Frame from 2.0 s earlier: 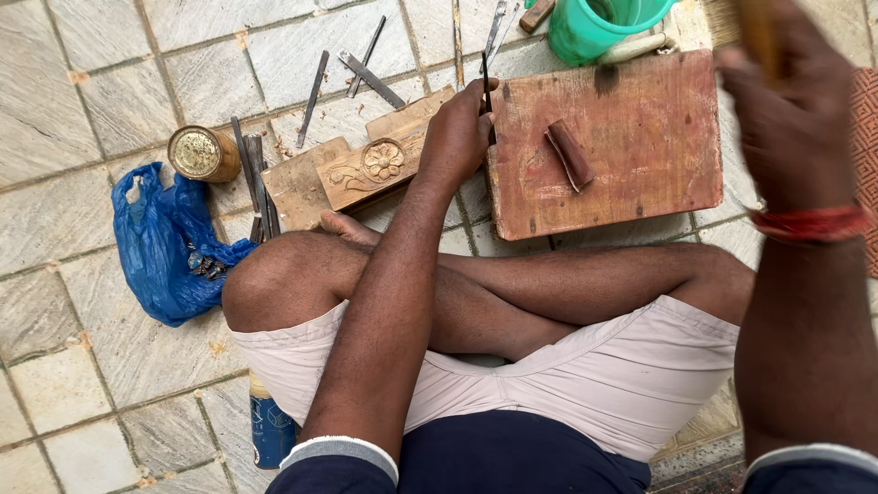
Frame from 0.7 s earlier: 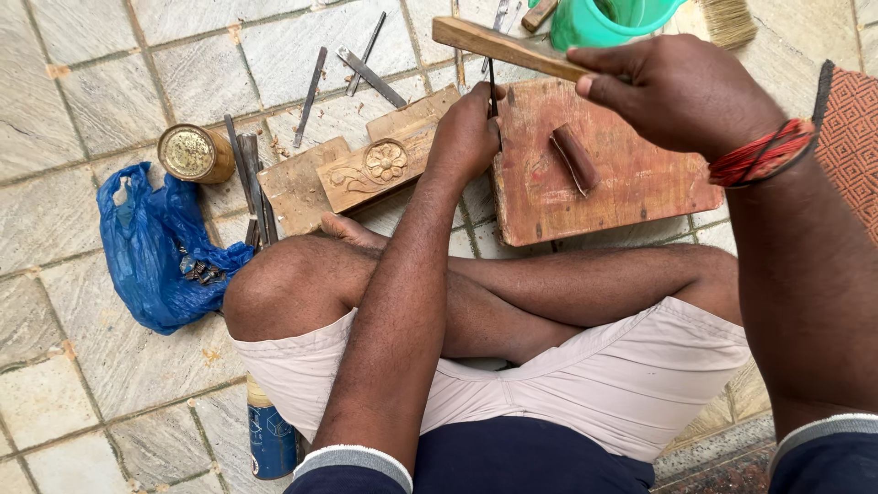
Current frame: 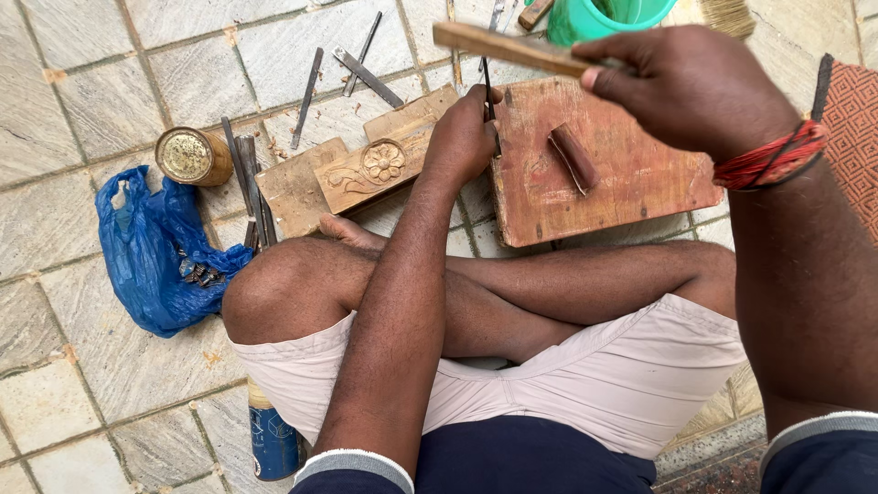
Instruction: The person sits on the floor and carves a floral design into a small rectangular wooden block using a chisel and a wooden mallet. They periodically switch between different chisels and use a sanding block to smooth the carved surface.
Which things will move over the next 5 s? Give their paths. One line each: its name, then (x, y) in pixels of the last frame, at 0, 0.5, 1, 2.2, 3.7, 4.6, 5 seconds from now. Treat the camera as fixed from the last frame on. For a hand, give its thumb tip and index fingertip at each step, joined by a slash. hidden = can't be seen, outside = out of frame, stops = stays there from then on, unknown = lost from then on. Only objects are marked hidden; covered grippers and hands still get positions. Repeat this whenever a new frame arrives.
wooden mallet stick: (528, 54) (534, 72) (617, 43) (569, 33) (542, 45) (675, 169) (694, 175)
narrow dark chisel: (487, 88) (491, 105) (471, 84) (483, 83) (480, 83) (539, 154) (634, 189)
left hand: (498, 123)/(494, 100) (498, 132)/(498, 115) (480, 115)/(476, 91) (490, 119)/(487, 97) (490, 116)/(489, 100) (544, 157)/(533, 147) (618, 190)/(612, 186)
right hand: (593, 89)/(595, 66) (585, 96)/(584, 68) (642, 67)/(624, 42) (585, 44)/(581, 27) (570, 75)/(576, 49) (705, 235)/(724, 199) (652, 200)/(643, 172)

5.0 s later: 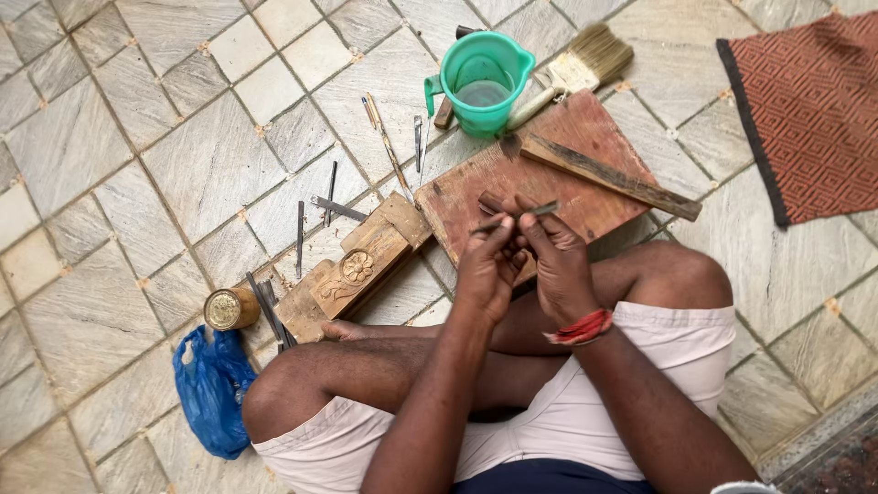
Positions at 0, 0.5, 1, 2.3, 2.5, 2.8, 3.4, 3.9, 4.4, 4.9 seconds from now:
narrow dark chisel: (516, 217) (549, 209) (483, 223) (482, 230) (486, 202) (489, 206) (485, 223) (488, 219) (483, 224) (490, 188)
folded maroon sandpaper: (497, 206) (515, 224) (481, 214) stops
left hand: (507, 222)/(508, 220) (495, 219)/(499, 191) (482, 239)/(462, 233) stops
right hand: (522, 221)/(513, 203) (550, 210)/(555, 189) (486, 227)/(484, 219) (486, 218)/(486, 217) (492, 216)/(492, 215) (495, 216)/(493, 215) (492, 215)/(490, 214) (494, 221)/(491, 218) (486, 217)/(486, 218) (492, 193)/(489, 190)

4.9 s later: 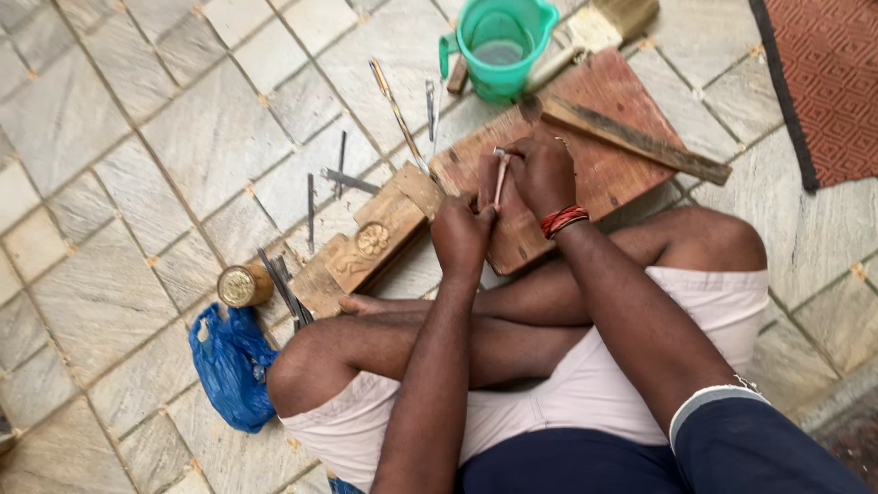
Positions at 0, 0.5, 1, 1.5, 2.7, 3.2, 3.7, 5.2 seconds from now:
narrow dark chisel: (509, 152) (518, 196) (476, 225) (476, 231) (502, 237) (497, 356) (326, 318) (351, 216)
reddish wooden board stool: (558, 156) (558, 156) (558, 156) (558, 156) (558, 156) (558, 156) (536, 147) (589, 92)
left hand: (498, 210)/(480, 200) (484, 217)/(481, 191) (459, 238)/(469, 223) (466, 242)/(468, 234) (529, 270)/(547, 289) (468, 307)/(483, 309) (303, 308)/(323, 286) (366, 261)/(332, 223)
right hand: (511, 157)/(507, 154) (526, 193)/(518, 183) (491, 236)/(488, 221) (486, 246)/(485, 233) (533, 220)/(535, 204) (504, 377)/(485, 378) (442, 241)/(448, 237) (422, 189)/(413, 151)

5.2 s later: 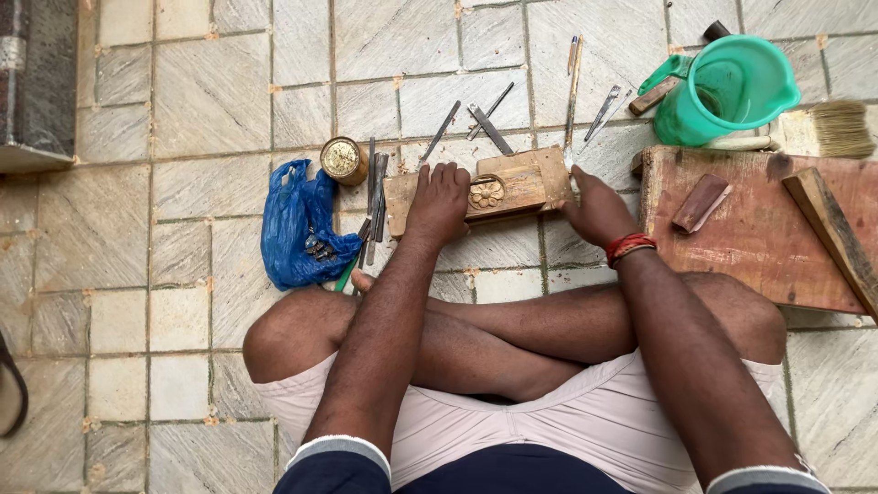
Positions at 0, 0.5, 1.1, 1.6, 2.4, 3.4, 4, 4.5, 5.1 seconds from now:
narrow dark chisel: (480, 181) (491, 182) (476, 160) (438, 174) (444, 186) stops
folded maroon sandpaper: (701, 203) (701, 203) (701, 203) (701, 203) (694, 198) (693, 198) (735, 213) (703, 214) (691, 214)
wide flat steel chisel: (490, 130) (490, 130) (490, 130) (482, 117) (719, 201) (780, 211) (798, 189) (775, 204) (759, 194)
left hand: (462, 228)/(459, 176) (457, 208)/(469, 188) (489, 189)/(466, 175) (430, 192)/(428, 192) (682, 204)/(653, 196) (696, 212)/(677, 198) (732, 219)/(714, 218) (704, 219)/(679, 182) (686, 217)/(704, 187)
right hand: (558, 202)/(574, 163) (561, 199)/(575, 167) (548, 158)/(553, 148) (497, 116)/(492, 101) (724, 208)/(728, 194) (788, 195)/(786, 188) (786, 200)/(771, 197) (747, 209)/(755, 208) (724, 196)/(762, 196)

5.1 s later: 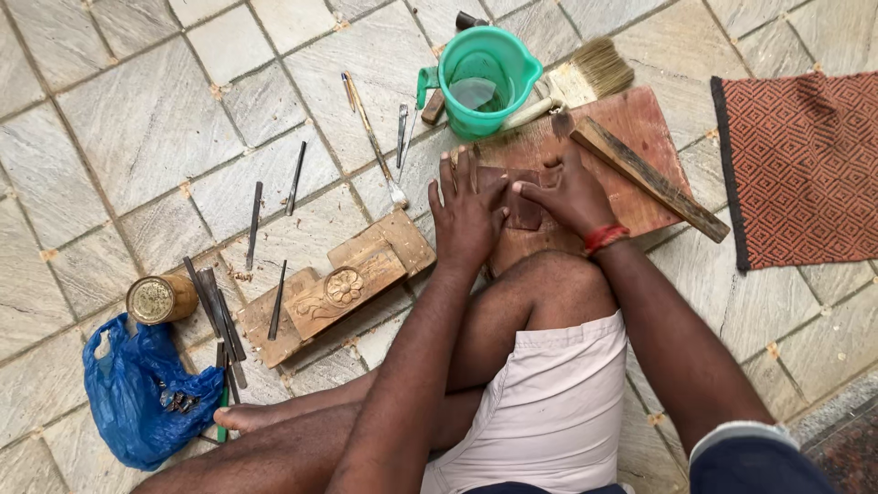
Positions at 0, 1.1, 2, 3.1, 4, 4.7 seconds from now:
wide flat steel chisel: (551, 162) (533, 197) (538, 215) (540, 217) (532, 181) (538, 182)
right hand: (522, 186)/(551, 170) (542, 206)/(549, 200) (542, 214)/(548, 205) (541, 217)/(549, 210) (538, 195)/(548, 188) (544, 201)/(555, 199)

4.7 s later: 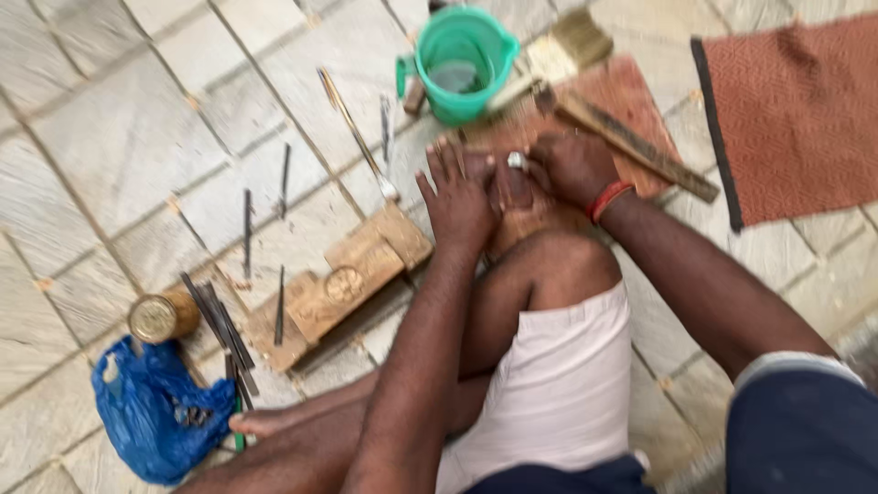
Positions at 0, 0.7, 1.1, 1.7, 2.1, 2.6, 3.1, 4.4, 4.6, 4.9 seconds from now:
wide flat steel chisel: (524, 162) (527, 157) (527, 171) (519, 160) (517, 180) (513, 175) (525, 195) (509, 163) (525, 204) (522, 204)
left hand: (498, 200)/(492, 164) (499, 204)/(489, 168) (497, 194)/(492, 163) (502, 194)/(486, 176) stops
right hand: (532, 182)/(543, 180) (532, 180)/(547, 179) (531, 183)/(544, 178) (550, 184)/(525, 168) (547, 207)/(524, 183) (535, 210)/(517, 189) (543, 213)/(522, 197) (542, 202)/(514, 183) (546, 220)/(520, 199) (539, 215)/(515, 200)

